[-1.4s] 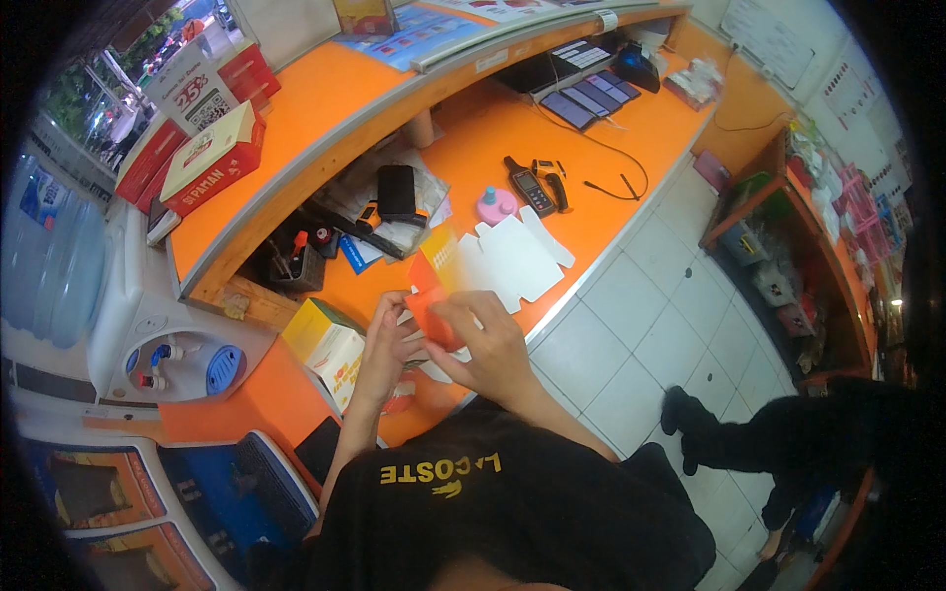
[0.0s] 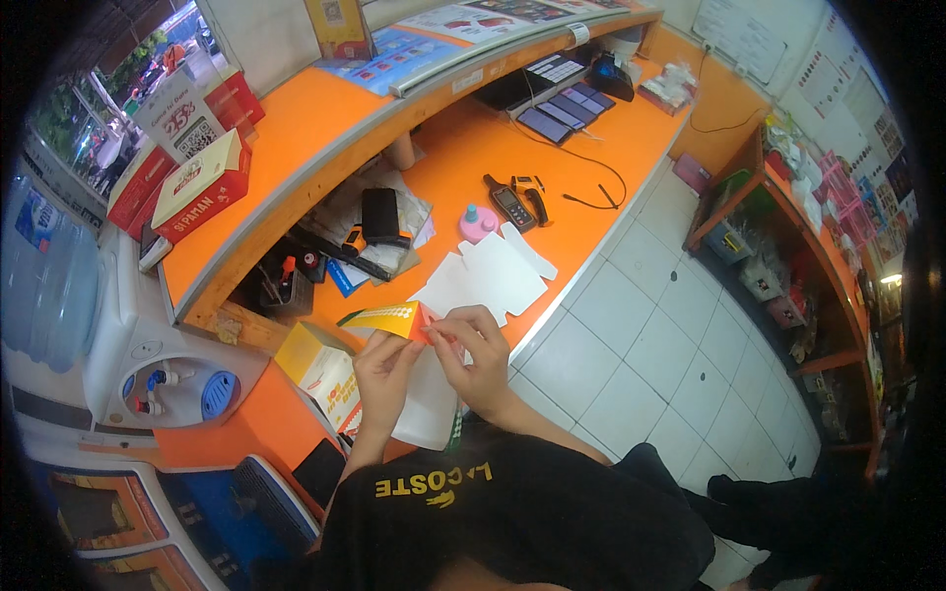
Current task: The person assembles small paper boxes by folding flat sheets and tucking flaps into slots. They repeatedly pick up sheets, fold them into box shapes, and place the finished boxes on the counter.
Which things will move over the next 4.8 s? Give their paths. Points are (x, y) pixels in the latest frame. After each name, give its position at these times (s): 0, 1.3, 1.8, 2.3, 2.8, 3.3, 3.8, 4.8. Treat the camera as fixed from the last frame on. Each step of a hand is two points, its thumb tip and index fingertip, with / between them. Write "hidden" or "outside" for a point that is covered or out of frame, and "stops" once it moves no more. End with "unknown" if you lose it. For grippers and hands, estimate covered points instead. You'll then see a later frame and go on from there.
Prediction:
yellow, orange and green paper box: (414, 352) (461, 307) stops
crumpled teal and white wrapper: (625, 50) (625, 50) (625, 50) (625, 50) (619, 75) (651, 49) (703, 54) (697, 49)
left hand: (419, 346)/(416, 339) (616, 244)/(594, 226) (629, 199)/(610, 192) (626, 149)/(605, 149) (645, 142)/(626, 149) (663, 87)/(654, 84) (679, 72)/(677, 72) (687, 75)/(682, 72)
right hand: (434, 337)/(434, 322) (647, 295)/(645, 280) (666, 192)/(661, 181) (632, 74)/(637, 69) (608, 82)/(613, 80) (646, 52)/(641, 52) (694, 58)/(688, 52) (688, 53)/(686, 55)

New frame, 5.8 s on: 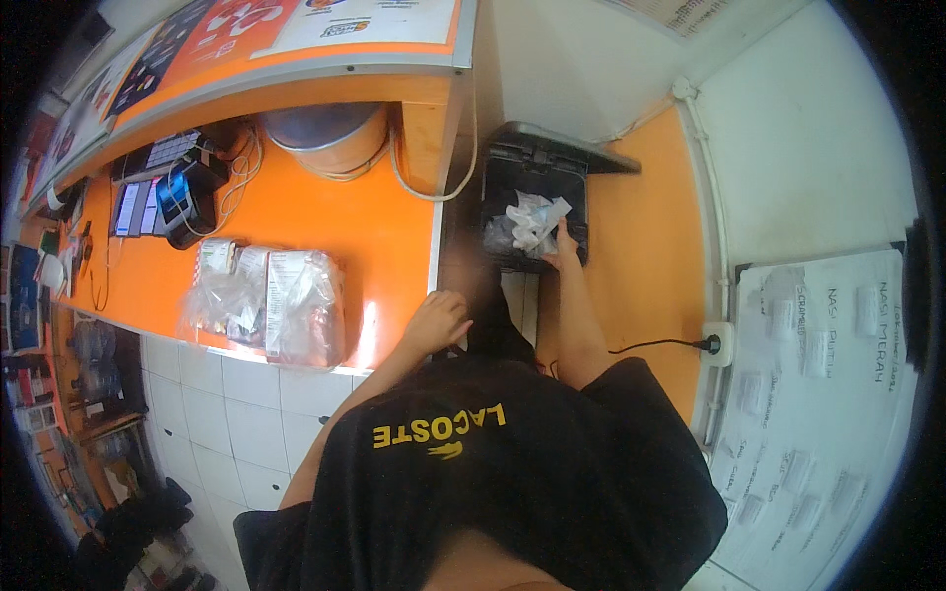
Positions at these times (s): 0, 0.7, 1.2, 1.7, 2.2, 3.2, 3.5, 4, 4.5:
black smartphone: (69, 205) (69, 205) (69, 205) (69, 205) (69, 205) (69, 205) (69, 205) (95, 188) (74, 203)
left hand: (469, 323)/(461, 312) (464, 347)/(462, 343) (285, 423)/(282, 414) (210, 412)/(213, 404) (135, 394)/(141, 390) (59, 301)/(55, 298) (64, 277)/(62, 276) (47, 277)/(46, 271) (40, 262)/(37, 253)
right hand: (560, 217)/(561, 236) (462, 244)/(479, 240) (207, 441)/(204, 421) (136, 426)/(137, 412) (75, 382)/(77, 373) (50, 306)/(54, 299) (74, 212)/(84, 201) (90, 185)/(100, 167) (67, 201)/(75, 190)

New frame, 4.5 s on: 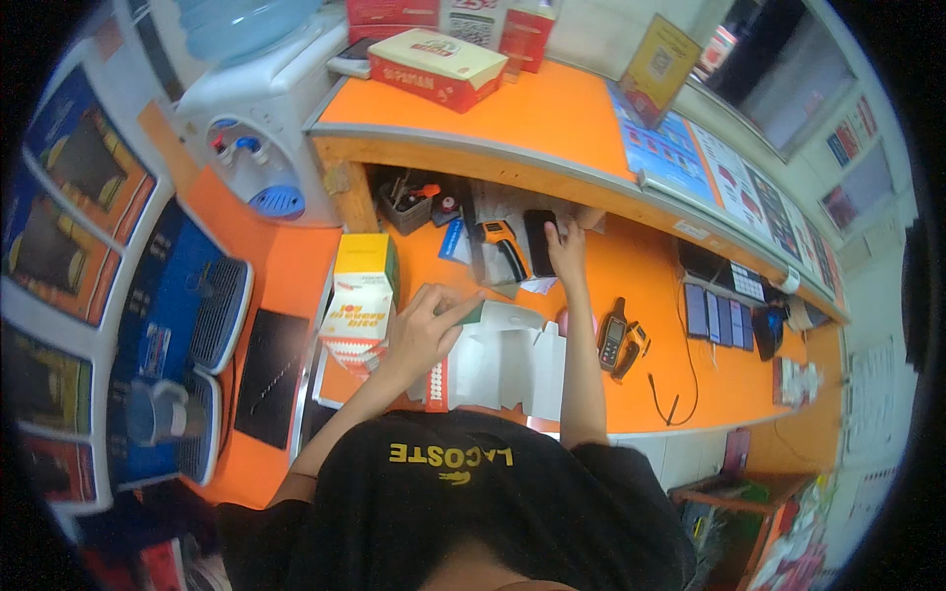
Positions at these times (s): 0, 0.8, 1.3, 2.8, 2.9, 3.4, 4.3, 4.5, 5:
yellow, orange and green paper box: (485, 355) (483, 377) (452, 334) (428, 318) (426, 320) (411, 320) (403, 316) (398, 320) (394, 325)
left hand: (454, 324)/(476, 298) (483, 341)/(490, 324) (435, 307)/(432, 292) (422, 319)/(434, 280) (417, 328)/(430, 290) (432, 339)/(449, 308) (424, 333)/(440, 300) (423, 327)/(437, 298) (419, 333)/(429, 303)
right hand: (546, 231)/(562, 223) (524, 354)/(530, 347) (445, 323)/(451, 314) (446, 344)/(440, 335) (454, 349)/(450, 341) (463, 340)/(468, 336) (455, 330)/(462, 324) (449, 327)/(457, 325) (435, 329)/(446, 326)

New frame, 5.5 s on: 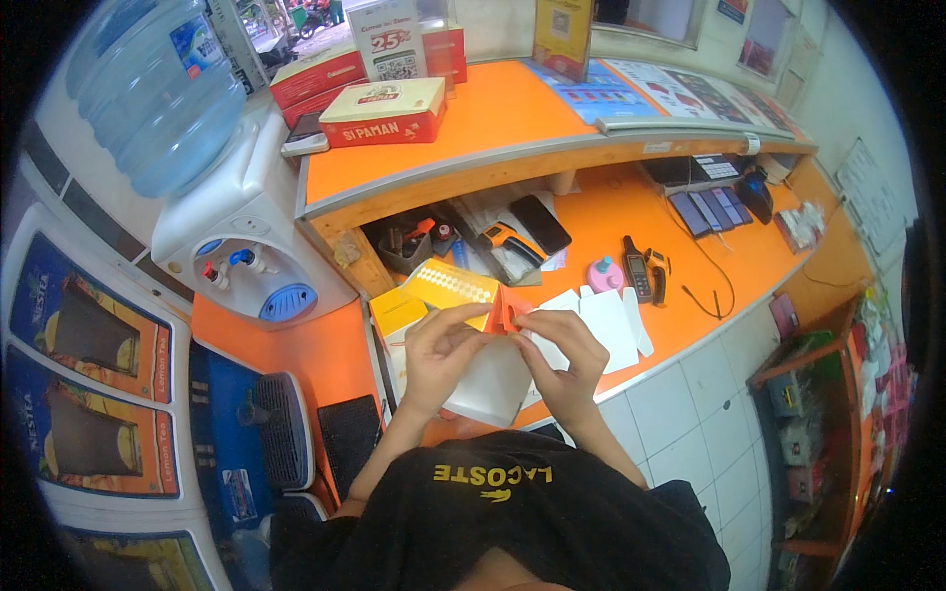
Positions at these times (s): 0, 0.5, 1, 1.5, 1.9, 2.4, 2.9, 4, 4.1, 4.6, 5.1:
yellow, orange and green paper box: (476, 331) (444, 280) (485, 274) (550, 364) (522, 373) (533, 358) (527, 360) (524, 364) (526, 360) (528, 381) (471, 387)
left hand: (485, 340)/(483, 307) (463, 316)/(440, 285) (395, 305)/(414, 295) (503, 351)/(523, 312) (508, 348)/(517, 309) (467, 356)/(479, 387) (358, 354)/(431, 318) (400, 363)/(447, 346) (404, 363)/(452, 348) (423, 347)/(464, 319) (437, 338)/(445, 333)
right hand: (516, 339)/(520, 327) (493, 355)/(499, 308) (522, 328)/(566, 286) (590, 331)/(579, 314) (540, 336)/(552, 321) (571, 328)/(579, 307) (561, 330)/(568, 304) (530, 343)/(534, 317) (539, 343)/(541, 309) (524, 346)/(528, 312) (463, 356)/(478, 314)

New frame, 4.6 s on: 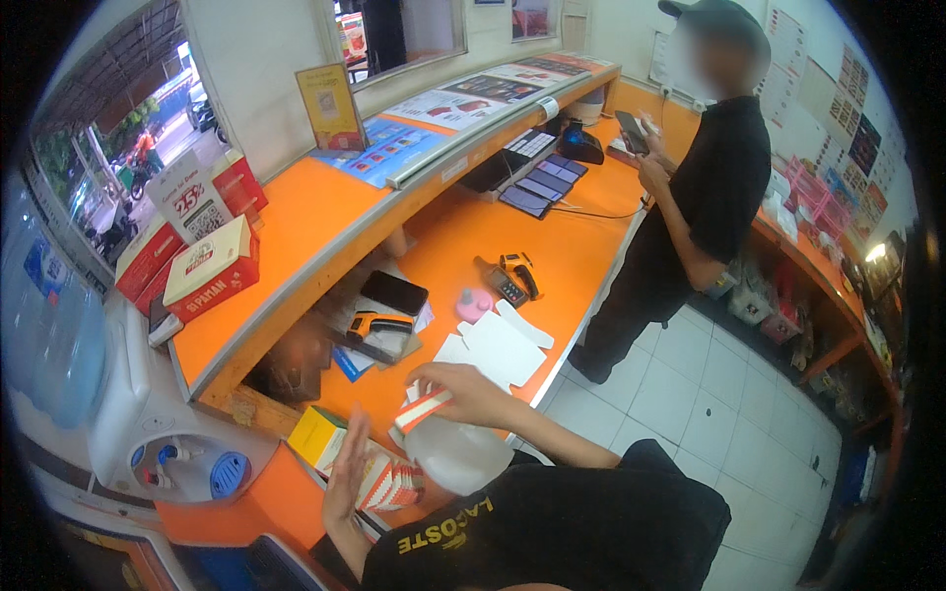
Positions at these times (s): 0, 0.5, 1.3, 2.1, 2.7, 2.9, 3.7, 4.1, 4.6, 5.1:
yellow, orange and green paper box: (448, 439) (401, 473) (428, 475) (420, 455) (399, 437) (413, 432) (380, 422) (375, 431) (318, 460) (342, 459)
left hand: (341, 462)/(365, 417) (349, 447)/(356, 438) (370, 455)/(377, 438) (342, 425)/(352, 415) (384, 431)/(366, 405) (390, 432)/(380, 409) (422, 445)/(359, 400) (421, 452)/(353, 410) (349, 475)/(305, 456) (368, 438)/(330, 407)
right hand: (426, 412)/(411, 383) (376, 452)/(365, 412) (417, 448)/(424, 438) (420, 415)/(418, 415) (430, 417)/(417, 402) (448, 411)/(436, 401) (452, 406)/(432, 359) (431, 446)/(423, 369) (345, 425)/(326, 393) (378, 443)/(369, 420)

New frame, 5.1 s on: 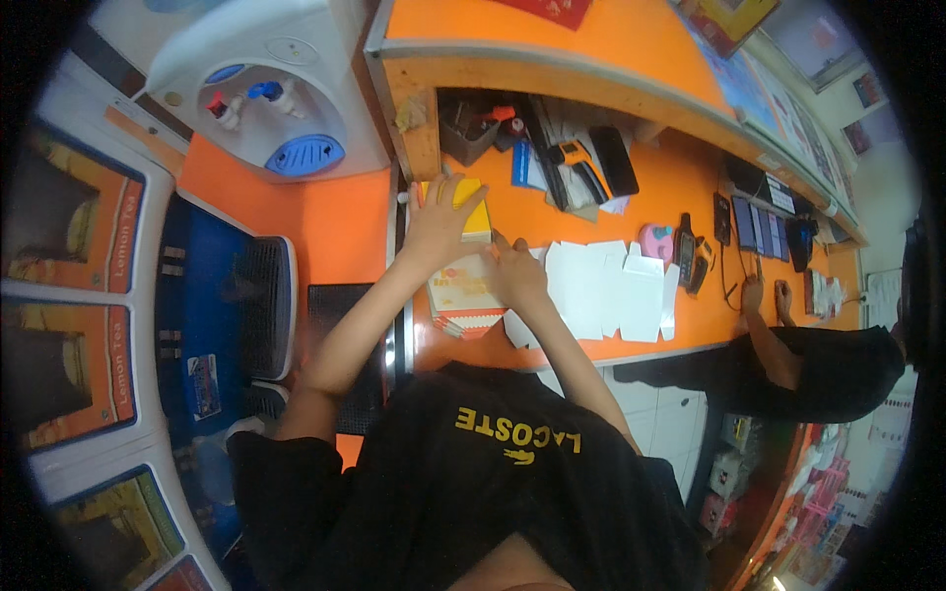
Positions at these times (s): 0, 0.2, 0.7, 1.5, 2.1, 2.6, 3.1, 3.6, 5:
white box sheet with orange trim: (612, 291) (612, 291) (612, 291) (602, 284) (631, 303) (646, 319) (651, 311) (640, 315) (619, 328)
left hand: (483, 245)/(482, 187) (478, 250)/(480, 191) (464, 254)/(479, 192) (539, 303)/(565, 240) (639, 270)/(663, 248) (633, 275)/(652, 260) (643, 297)/(659, 283) (627, 280)/(629, 258) (632, 320)/(642, 303)
right hand: (484, 256)/(494, 230) (460, 276)/(486, 249) (467, 277)/(498, 243) (652, 288)/(666, 281) (694, 292)/(699, 283) (686, 315)/(734, 318) (688, 313)/(698, 312) (640, 308)/(661, 293) (640, 326)/(648, 314)

